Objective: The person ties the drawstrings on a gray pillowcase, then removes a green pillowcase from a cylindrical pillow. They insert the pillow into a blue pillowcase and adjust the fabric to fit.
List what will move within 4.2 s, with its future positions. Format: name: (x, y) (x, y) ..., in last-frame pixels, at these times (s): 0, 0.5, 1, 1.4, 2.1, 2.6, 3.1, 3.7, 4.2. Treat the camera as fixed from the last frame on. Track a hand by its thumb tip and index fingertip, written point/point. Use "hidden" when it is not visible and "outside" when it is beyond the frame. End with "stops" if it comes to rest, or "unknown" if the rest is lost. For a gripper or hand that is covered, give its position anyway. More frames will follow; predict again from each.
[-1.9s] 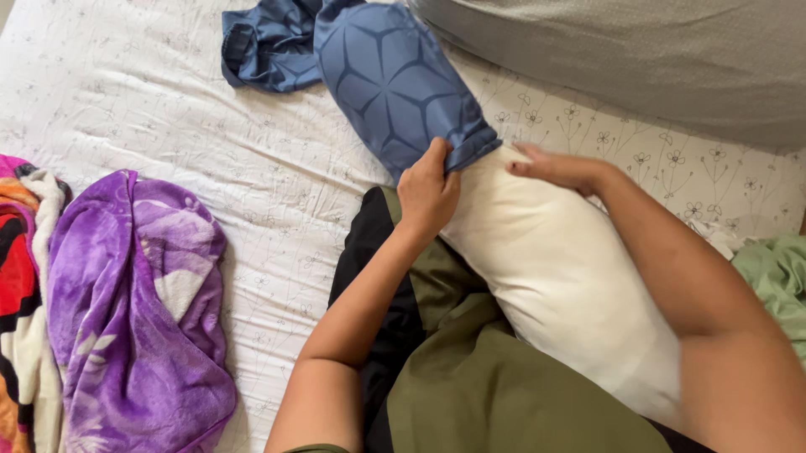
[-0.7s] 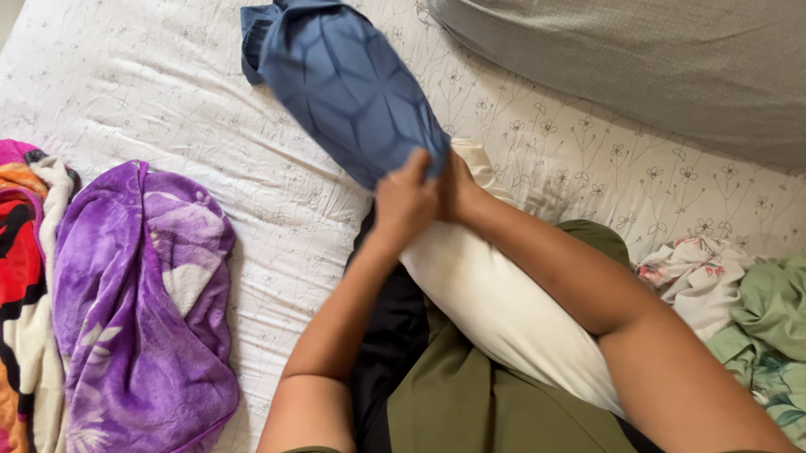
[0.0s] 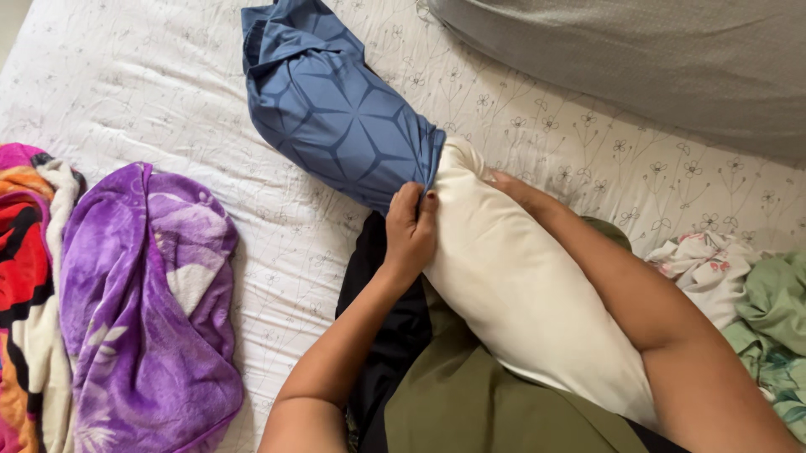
white cylindrical pillow: (523, 277) (527, 264) (499, 282) (518, 271) (516, 253) (480, 278) (501, 290) (526, 246) (492, 262)
blue patterned pillowcase: (340, 111) (420, 29) (369, 83) (360, 96) (370, 28) (369, 72) (364, 102) (385, 71) (379, 49)
left hand: (430, 193)/(426, 199) (410, 130)/(397, 88) (456, 180)/(451, 174) (447, 190)/(440, 190) (419, 134)/(383, 91) (413, 151)/(408, 151) (451, 204)/(442, 210) (449, 179)/(441, 174) (386, 118)/(386, 103)
right hand: (481, 165)/(476, 164) (459, 187)/(453, 123) (421, 186)/(421, 154) (456, 205)/(450, 199) (472, 157)/(472, 115) (406, 203)/(403, 164) (423, 208)/(418, 196) (519, 143)/(515, 132) (422, 187)/(404, 161)

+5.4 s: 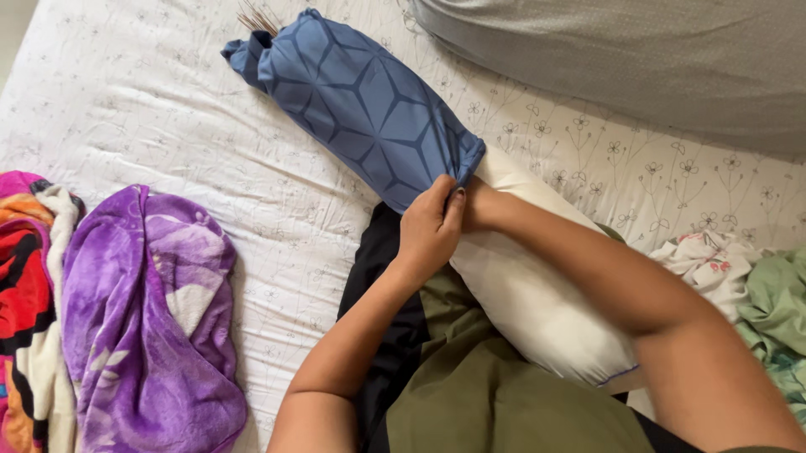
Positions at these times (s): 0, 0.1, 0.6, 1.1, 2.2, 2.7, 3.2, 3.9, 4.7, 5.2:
white cylindrical pillow: (523, 283) (536, 271) (525, 260) (496, 228) (510, 257) (493, 178) (468, 228) (478, 242) (490, 261) (468, 262)
blue patterned pillowcase: (365, 111) (366, 108) (360, 96) (369, 59) (349, 107) (407, 29) (409, 44) (401, 60) (425, 83) (364, 91)
left hand: (460, 193)/(456, 193) (456, 194)/(450, 195) (443, 173)/(432, 173) (405, 126)/(400, 114) (446, 208)/(441, 210) (398, 154)/(381, 116) (396, 101)/(399, 79) (463, 150)/(446, 123) (444, 214)/(435, 208) (395, 154)/(378, 152)
right hand: (431, 210)/(428, 201) (466, 209)/(460, 205) (514, 176)/(518, 163) (418, 240)/(415, 220) (485, 171)/(484, 163) (463, 195)/(473, 172) (431, 197)/(427, 176) (436, 125)/(427, 108) (459, 208)/(446, 191) (455, 253)/(456, 178)

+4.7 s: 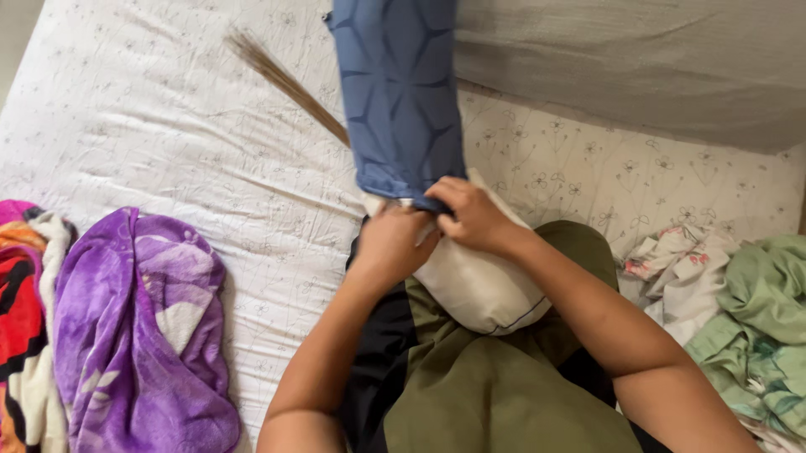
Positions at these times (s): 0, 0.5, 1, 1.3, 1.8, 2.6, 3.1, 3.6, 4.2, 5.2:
white cylindrical pillow: (476, 267) (456, 269) (483, 210) (508, 250) (582, 237) (617, 258) (549, 334) (550, 332) (562, 341) (569, 355)
blue patterned pillowcase: (401, 94) (343, 105) (355, 70) (362, 82) (370, 173) (431, 146) (487, 154) (480, 154) (494, 162) (505, 180)
left hand: (429, 223)/(420, 217) (381, 164)/(365, 163) (431, 130)/(427, 137) (518, 132)/(499, 148) (539, 121)/(526, 134) (416, 162)/(406, 161) (429, 130)/(432, 112) (465, 173)/(454, 187) (497, 237)/(489, 242) (475, 169)/(464, 174)
right hand: (442, 216)/(428, 200) (438, 262)/(434, 188) (484, 217)/(514, 153) (492, 191)/(537, 110) (549, 149)/(520, 100) (543, 189)/(523, 188) (479, 107)/(486, 57) (514, 120)/(514, 122) (557, 102)/(562, 96) (531, 163)/(542, 174)

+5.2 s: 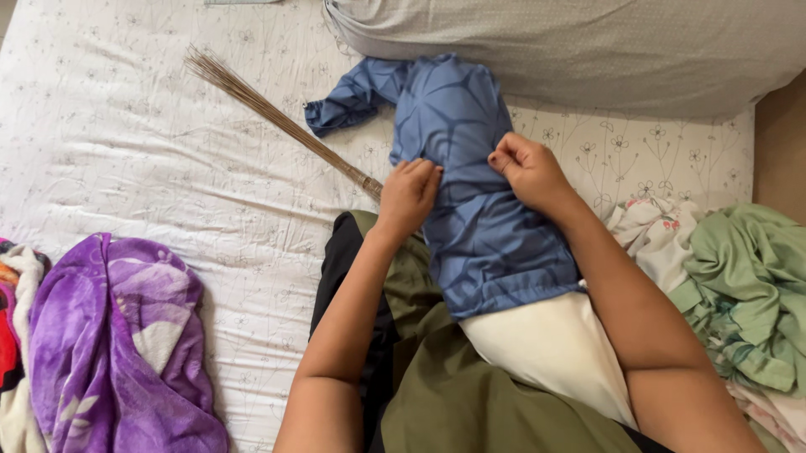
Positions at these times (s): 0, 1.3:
blue patterned pillowcase: (466, 176) (433, 178)
left hand: (437, 168)/(427, 174) (466, 195)/(456, 198)
right hand: (489, 158)/(501, 167) (493, 147)/(476, 143)

